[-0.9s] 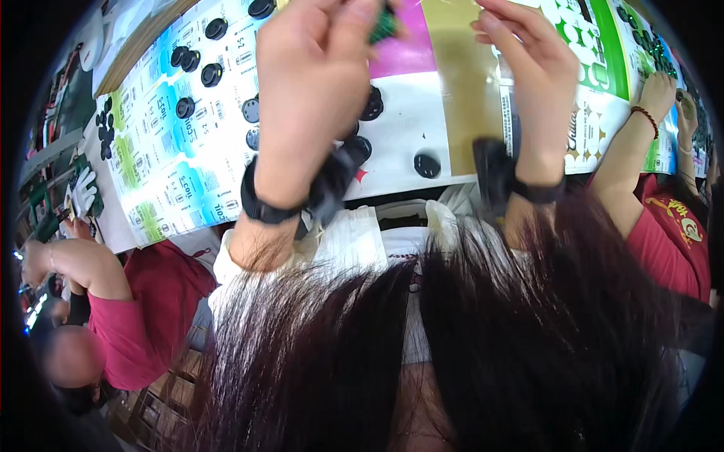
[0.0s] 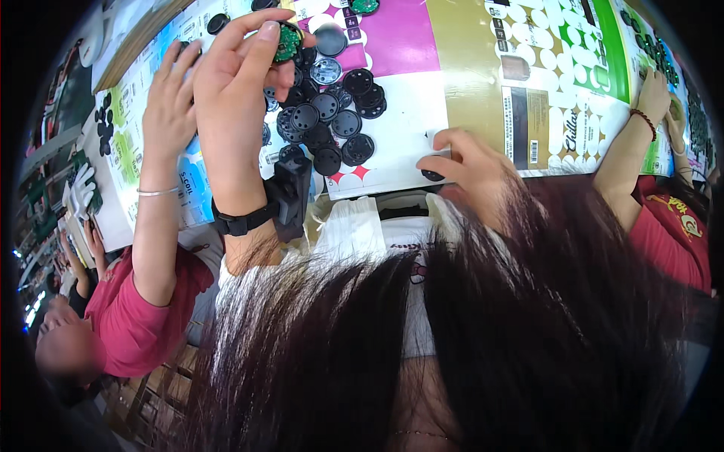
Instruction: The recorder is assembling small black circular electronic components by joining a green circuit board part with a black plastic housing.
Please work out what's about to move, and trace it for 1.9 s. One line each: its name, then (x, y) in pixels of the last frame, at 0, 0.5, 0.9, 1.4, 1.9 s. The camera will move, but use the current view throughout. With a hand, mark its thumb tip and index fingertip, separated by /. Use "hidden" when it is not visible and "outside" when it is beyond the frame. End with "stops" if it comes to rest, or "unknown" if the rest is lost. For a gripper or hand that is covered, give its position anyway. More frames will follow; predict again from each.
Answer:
black housing with green circuit board: (284, 42) (355, 47) (339, 46) (356, 43) (355, 37)
black round plastic cover: (433, 171) (415, 145) (325, 45) (314, 24) (237, 19)
left hand: (260, 33)/(283, 18) (331, 59)/(342, 18) (383, 54)/outside (302, 34)/(356, 4) (273, 45)/outside
right hand: (447, 187)/(424, 163) (465, 123)/(452, 99) (410, 76)/(388, 8) (408, 88)/(382, 2) (373, 100)/outside

